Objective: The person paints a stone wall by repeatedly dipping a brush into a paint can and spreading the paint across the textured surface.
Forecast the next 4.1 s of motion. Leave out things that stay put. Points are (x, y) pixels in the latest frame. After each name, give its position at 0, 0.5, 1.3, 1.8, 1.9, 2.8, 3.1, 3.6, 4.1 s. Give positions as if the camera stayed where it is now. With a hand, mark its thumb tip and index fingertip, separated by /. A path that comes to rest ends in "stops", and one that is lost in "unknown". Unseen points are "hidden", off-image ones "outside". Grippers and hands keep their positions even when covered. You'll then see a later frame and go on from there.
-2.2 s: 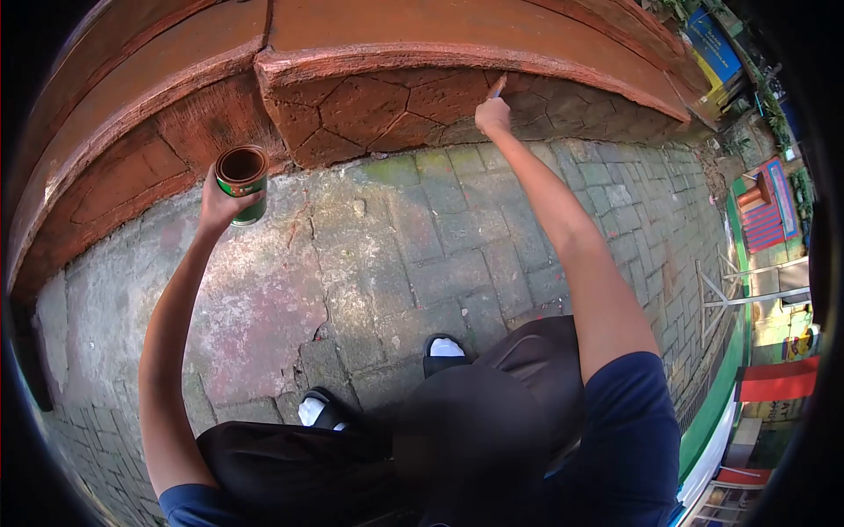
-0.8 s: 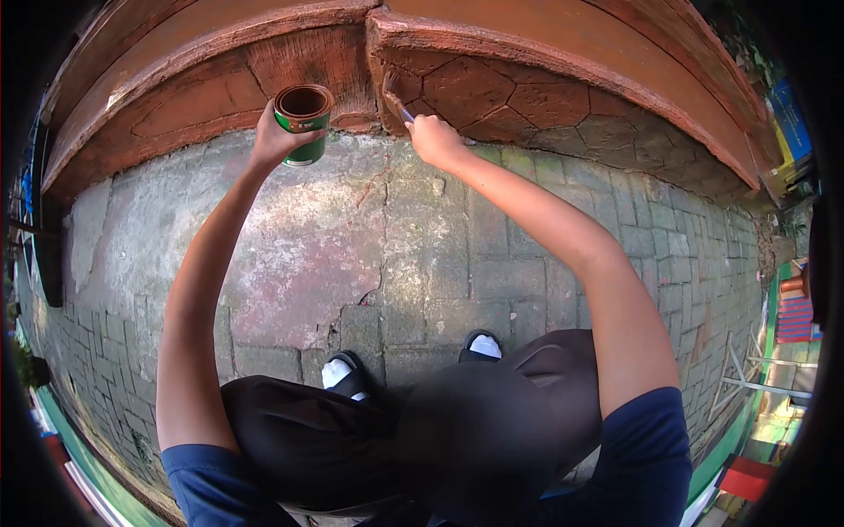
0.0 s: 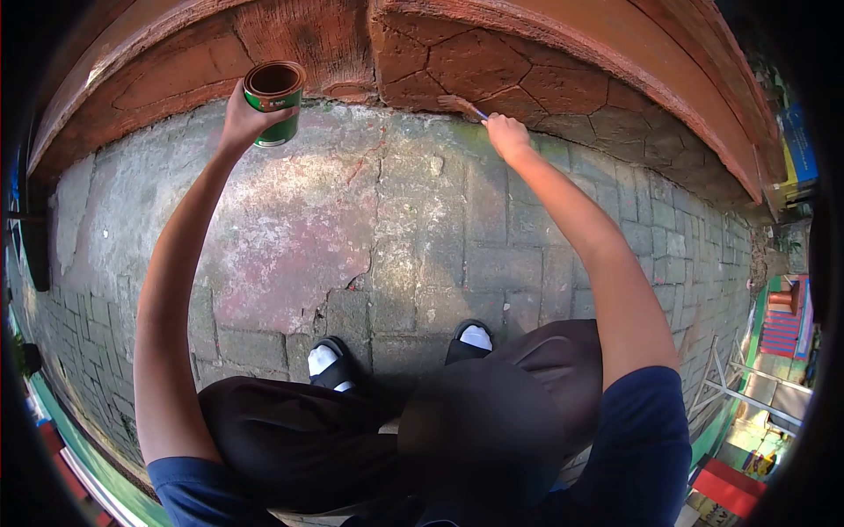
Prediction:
green paint can: (274, 100) (309, 103) (283, 123) (290, 103) (295, 100) (303, 94) (307, 86) (325, 81) (300, 89)
paintbrush with blue handle: (472, 111) (551, 136) (493, 130) (502, 121) (479, 118) (551, 134) (575, 143) (467, 112) (569, 134)
left hand: (294, 109)/(270, 75) (328, 124)/(310, 83) (298, 152)/(278, 108) (302, 130)/(282, 93) (305, 118)/(284, 84) (316, 122)/(296, 82) (316, 112)/(298, 75) (336, 110)/(315, 70) (320, 121)/(293, 75)
right hand: (481, 121)/(496, 126) (543, 144)/(537, 155) (492, 138)/(494, 149) (481, 126)/(477, 132) (459, 127)/(454, 133) (555, 143)/(560, 154) (567, 148)/(561, 159) (469, 125)/(472, 137) (572, 144)/(579, 154)

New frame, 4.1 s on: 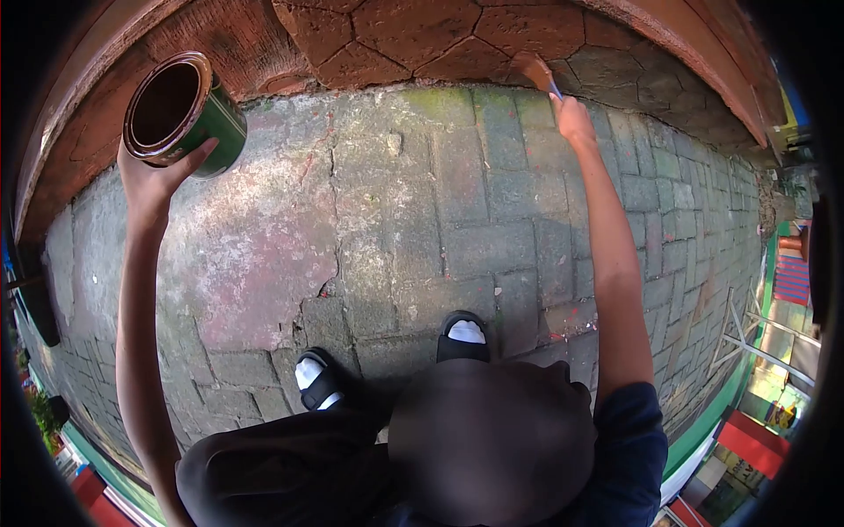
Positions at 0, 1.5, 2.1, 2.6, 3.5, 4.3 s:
green paint can: (183, 116) (203, 220) outside (579, 91) (588, 63) (597, 70)
paintbrush with blue handle: (546, 83) (182, 233) hidden (659, 70) (647, 71) (637, 71)
left hand: (209, 145)/(177, 102) (243, 260)/(179, 189) outside (602, 122)/(564, 58) (612, 88)/(572, 40) (614, 93)/(580, 54)
right hand: (551, 94)/(562, 105) (181, 225)/(202, 193) unknown

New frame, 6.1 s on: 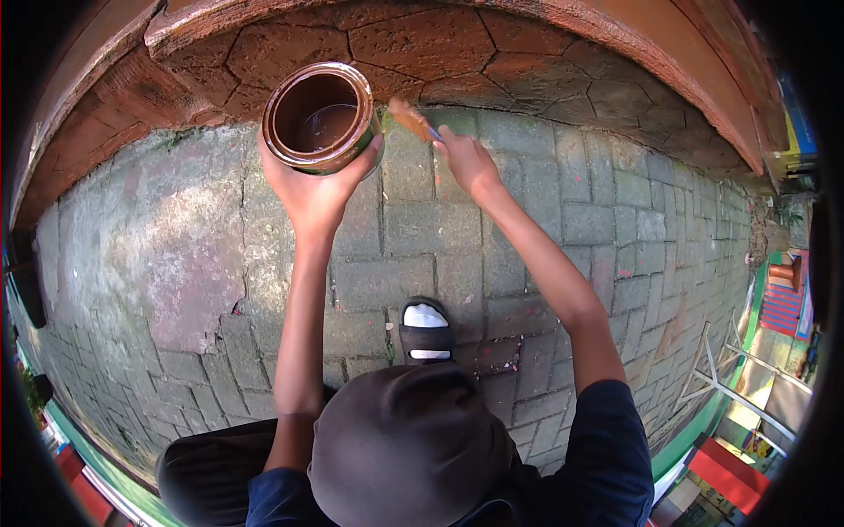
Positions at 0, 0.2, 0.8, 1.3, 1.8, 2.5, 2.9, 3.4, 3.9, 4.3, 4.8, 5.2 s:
green paint can: (320, 119) (302, 121) (203, 137) (197, 144) (168, 156) (200, 147) (189, 138) (158, 141) (212, 149) (271, 147) (271, 176) (293, 171)
paintbrush with blue handle: (421, 125) (392, 120) (513, 115) (437, 113) (483, 105) (469, 113) (440, 111) (514, 108) (622, 106) (473, 107) (568, 106) (475, 116)
left hand: (376, 138)/(311, 98) (353, 140)/(291, 104) (245, 125)/(188, 113) (243, 133)/(181, 119) (212, 139)/(155, 128) (241, 135)/(181, 115) (230, 125)/(168, 110) (212, 129)/(141, 120) (279, 165)/(199, 131) (340, 174)/(244, 129) (327, 196)/(235, 162) (347, 195)/(261, 155)
right hand: (438, 142)/(448, 141) (408, 138)/(420, 136) (524, 126)/(537, 134) (427, 125)/(433, 127) (497, 118)/(511, 123) (456, 126)/(458, 128) (451, 120)/(466, 127) (517, 125)/(520, 135) (619, 135)/(628, 129) (465, 136)/(477, 117) (568, 130)/(576, 117) (466, 132)/(476, 122)

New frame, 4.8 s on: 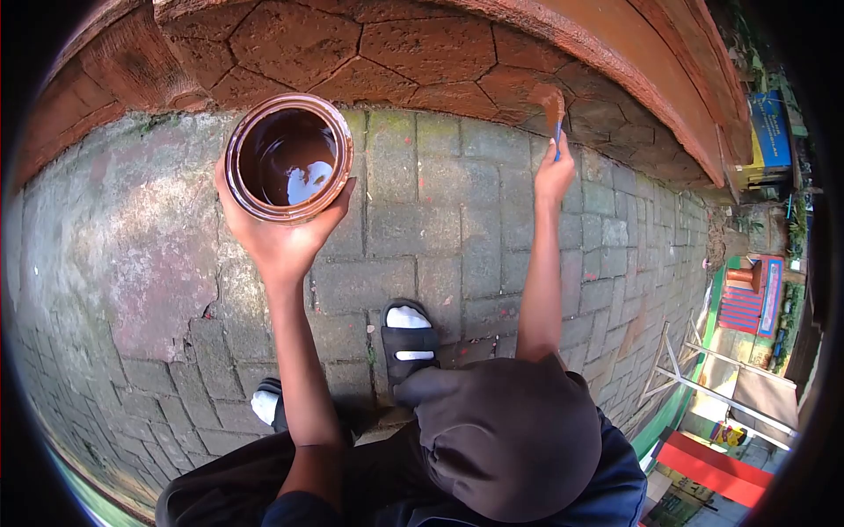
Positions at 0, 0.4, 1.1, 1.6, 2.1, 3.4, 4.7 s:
green paint can: (289, 158) (311, 157) (345, 163) (340, 155) (306, 156) (320, 155) (342, 150)
paintbrush with blue handle: (555, 120) (466, 123) (520, 132) (382, 107) (574, 128) (546, 119) (491, 120)
left hand: (347, 186)/(250, 138) (365, 187)/(278, 135) (388, 198)/(319, 134) (392, 196)/(307, 124) (358, 187)/(280, 130) (373, 185)/(297, 129) (389, 187)/(314, 120)
right hand: (554, 142)/(561, 131) (457, 138)/(466, 129) (523, 146)/(524, 139) (391, 123)/(387, 114) (569, 142)/(574, 134) (535, 132)/(551, 120) (497, 146)/(499, 126)

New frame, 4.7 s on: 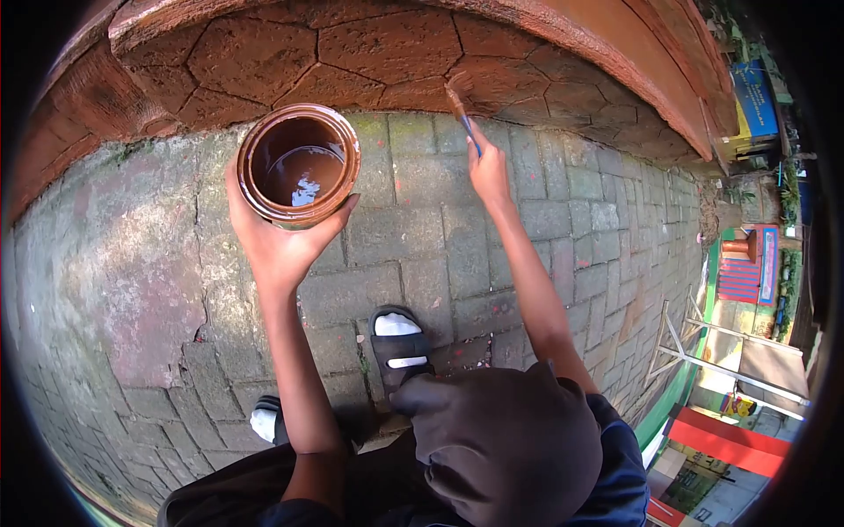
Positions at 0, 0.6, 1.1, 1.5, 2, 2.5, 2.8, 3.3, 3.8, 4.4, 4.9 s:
green paint can: (298, 166) (301, 168) (294, 166) (312, 163) (310, 166) (324, 169) (315, 159) (216, 82) (86, 194) (113, 198) (152, 253)
paintbrush with blue handle: (463, 113) (529, 127) (551, 122) (505, 125) (529, 126) (526, 109) (530, 96) (526, 161) hidden (84, 167) (144, 221)
left hand: (351, 199)/(266, 139) (353, 201)/(271, 141) (343, 196)/(261, 141) (358, 194)/(276, 134) (359, 196)/(277, 135) (370, 201)/(290, 140) (366, 194)/(280, 130) (264, 147)/(211, 17) (123, 206)/(65, 147) (145, 202)/(91, 158) (178, 255)/(133, 218)
right hand: (472, 140)/(472, 119) (529, 151)/(534, 143) (548, 141)/(553, 134) (523, 142)/(528, 131) (538, 147)/(540, 137) (524, 128)/(527, 120) (534, 131)/(536, 122) (547, 210)/(538, 193) unknown

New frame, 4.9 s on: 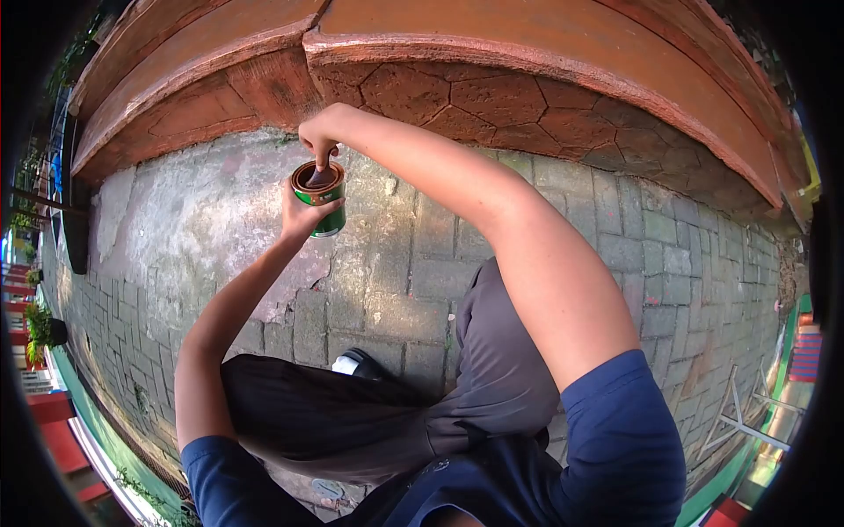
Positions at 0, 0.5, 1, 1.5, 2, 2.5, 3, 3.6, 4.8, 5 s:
green paint can: (319, 196) (324, 165) (412, 129) (491, 161) (534, 174) (535, 161) (561, 133) (590, 132) (632, 199) (632, 197)
paintbrush with blue handle: (320, 174) (324, 142) (416, 121) (507, 148) (534, 159) (540, 142) (563, 119) (604, 113) (667, 198) (667, 198)
left hand: (340, 202)/(309, 171) (347, 169)/(308, 142) (433, 146)/(402, 104) (505, 188)/(492, 131) (551, 189)/(527, 145) (554, 173)/(523, 131) (577, 151)/(551, 105) (607, 151)/(580, 100) (641, 222)/(628, 176) (640, 219)/(629, 174)
right hand: (322, 174)/(323, 158) (324, 142)/(336, 126) (411, 122)/(430, 112) (515, 147)/(530, 148) (540, 163)/(545, 156) (545, 148)/(557, 136) (570, 126)/(579, 116) (620, 118)/(624, 107) (684, 204)/(690, 200) (686, 209)/(689, 206)

